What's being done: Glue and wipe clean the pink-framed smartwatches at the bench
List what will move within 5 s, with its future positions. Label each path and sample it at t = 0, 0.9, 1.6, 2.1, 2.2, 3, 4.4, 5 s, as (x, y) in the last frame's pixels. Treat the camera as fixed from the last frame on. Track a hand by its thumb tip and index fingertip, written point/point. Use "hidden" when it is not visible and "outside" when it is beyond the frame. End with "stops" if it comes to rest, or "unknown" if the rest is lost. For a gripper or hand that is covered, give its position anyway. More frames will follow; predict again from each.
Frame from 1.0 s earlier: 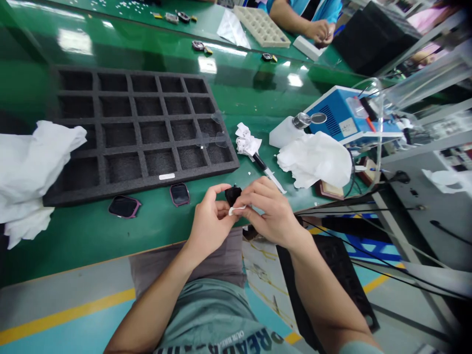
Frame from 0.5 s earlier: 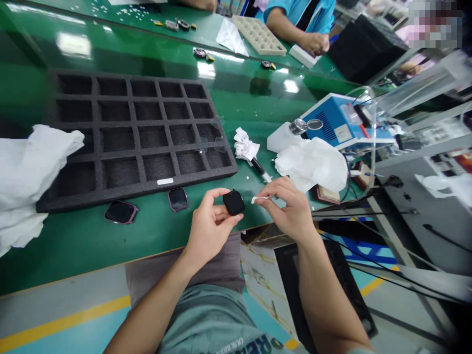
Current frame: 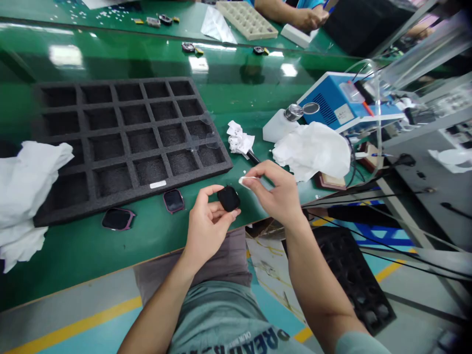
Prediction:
black smartwatch body: (229, 199) (226, 199) (228, 198) (227, 199) (228, 199) (232, 204) (233, 208) (233, 200)
small folded white wipe: (244, 182) (231, 188) (257, 204) (249, 199) (241, 205) (229, 182) (250, 181) (243, 189)
left hand: (240, 212)/(223, 191) (241, 212)/(221, 195) (242, 210)/(220, 195) (241, 210)/(219, 195) (241, 211)/(220, 195) (241, 219)/(229, 197) (243, 225)/(234, 195) (243, 214)/(229, 191)
right hand: (244, 179)/(247, 185) (237, 192)/(237, 198) (258, 203)/(258, 208) (251, 194)/(252, 200) (246, 198)/(246, 204) (231, 179)/(233, 184) (248, 173)/(246, 179) (241, 190)/(239, 196)

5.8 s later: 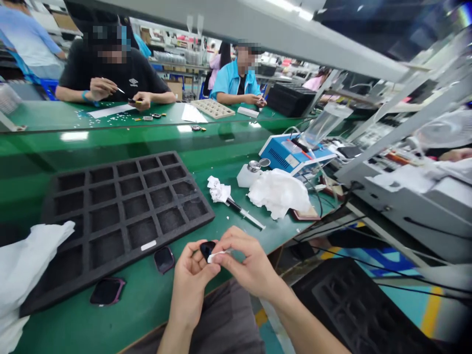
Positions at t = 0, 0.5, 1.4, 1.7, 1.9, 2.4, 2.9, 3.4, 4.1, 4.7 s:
black smartwatch body: (208, 250) (208, 254) (213, 256) (212, 255) (216, 253) (217, 254) (221, 254) (223, 253) (224, 255) (225, 256)
small folded white wipe: (213, 258) (212, 261) (226, 261) (227, 255) (268, 198) (252, 165) (226, 262) (221, 267) (224, 244) (238, 267)
left hand: (220, 260)/(206, 246) (224, 266)/(206, 251) (227, 268)/(210, 251) (225, 268)/(207, 250) (228, 266)/(212, 247) (229, 267)/(215, 241) (235, 270)/(220, 240) (238, 272)/(225, 242) stops
right hand: (212, 252)/(211, 258) (215, 257)/(213, 264) (224, 255)/(224, 261) (226, 255)/(226, 261) (263, 191)/(262, 193) (255, 163)/(254, 165) (226, 262)/(227, 268) (223, 254)/(224, 261) (225, 242)/(226, 246) (235, 258)/(237, 265)

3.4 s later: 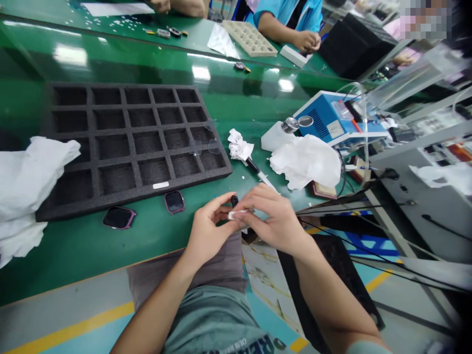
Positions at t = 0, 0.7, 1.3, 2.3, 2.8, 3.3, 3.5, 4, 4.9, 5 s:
small folded white wipe: (233, 215) (239, 196) (249, 218) (236, 193) (236, 207) (240, 191) (237, 205) (240, 210) (246, 202) (246, 204)
right hand: (237, 204)/(237, 211) (240, 193)/(241, 198) (248, 210)/(247, 216) (238, 189)/(237, 193) (237, 199)/(237, 203) (246, 190)/(245, 194) (242, 198)/(242, 203) (243, 202)/(243, 206) stops

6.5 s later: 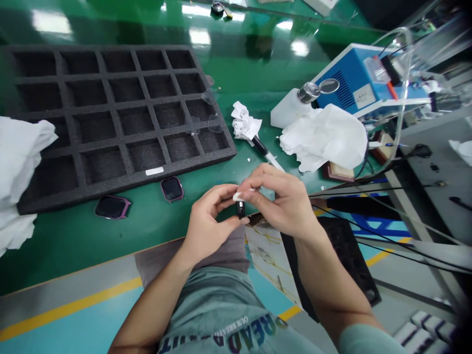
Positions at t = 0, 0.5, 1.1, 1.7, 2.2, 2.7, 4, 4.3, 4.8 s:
black smartwatch body: (241, 207) (243, 201) (240, 197) (240, 198) (239, 198) (238, 199) (239, 194) (239, 199) (239, 199)
small folded white wipe: (238, 197) (257, 196) (259, 193) (252, 214) (248, 204) (247, 207) (243, 209) (249, 183) (238, 180)
left hand: (251, 219)/(243, 190) (251, 218)/(246, 191) (253, 215)/(239, 187) (244, 209)/(239, 187) (238, 209)/(242, 188) (237, 210)/(239, 189) (245, 211)/(240, 189) (250, 212)/(238, 188) (249, 214)/(238, 189)
right hand: (242, 194)/(239, 200) (257, 191)/(256, 196) (261, 185)/(259, 191) (250, 204)/(251, 211) (246, 196)/(249, 202) (243, 197)/(247, 203) (242, 198)/(243, 204) (250, 174)/(251, 180) (238, 176)/(240, 183)

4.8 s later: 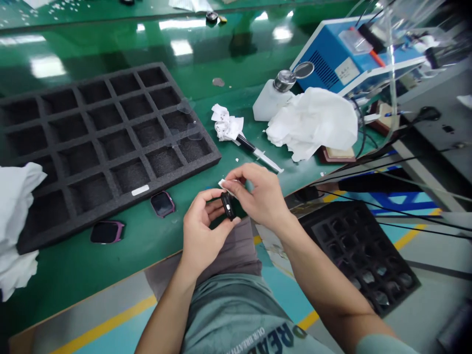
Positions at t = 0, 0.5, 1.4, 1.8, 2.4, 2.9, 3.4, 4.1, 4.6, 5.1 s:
small folded white wipe: (224, 186) (220, 205) (226, 190) (225, 201) (234, 188) (239, 214) (234, 202) (225, 191) (234, 189) (229, 211)
left hand: (241, 219)/(225, 195) (244, 225)/(222, 196) (239, 222)/(223, 187) (230, 214)/(222, 191) (240, 221)/(230, 193) (236, 215)/(227, 188) (236, 217)/(229, 190) (236, 215)/(224, 186) (239, 217)/(230, 183) (240, 221)/(226, 186)
right hand: (224, 181)/(227, 188) (221, 199)/(223, 207) (224, 180)/(227, 187) (223, 190)/(227, 197) (233, 181)/(237, 190) (233, 207)/(234, 211) (230, 189)/(231, 197) (227, 187)/(227, 192) (234, 184)/(232, 189) (233, 200)/(233, 208)

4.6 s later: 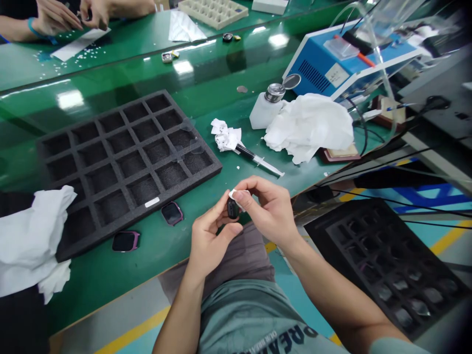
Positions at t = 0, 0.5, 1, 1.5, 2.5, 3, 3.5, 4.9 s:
small folded white wipe: (235, 197) (231, 217) (234, 212) (242, 220) (229, 201) (233, 195) (233, 194) (236, 205)
left hand: (242, 222)/(231, 191) (244, 225)/(228, 194) (243, 225)/(231, 196) (243, 226)/(231, 198) (234, 217)/(222, 192) (234, 221)/(222, 192) (235, 219)/(229, 196) (231, 221)/(232, 196)
right hand: (234, 192)/(233, 197) (234, 207)/(235, 214) (238, 204)/(238, 211) (241, 212)/(243, 216) (225, 195)/(227, 201) (235, 191)/(235, 195) (234, 188)/(234, 194) (230, 198)/(233, 203)

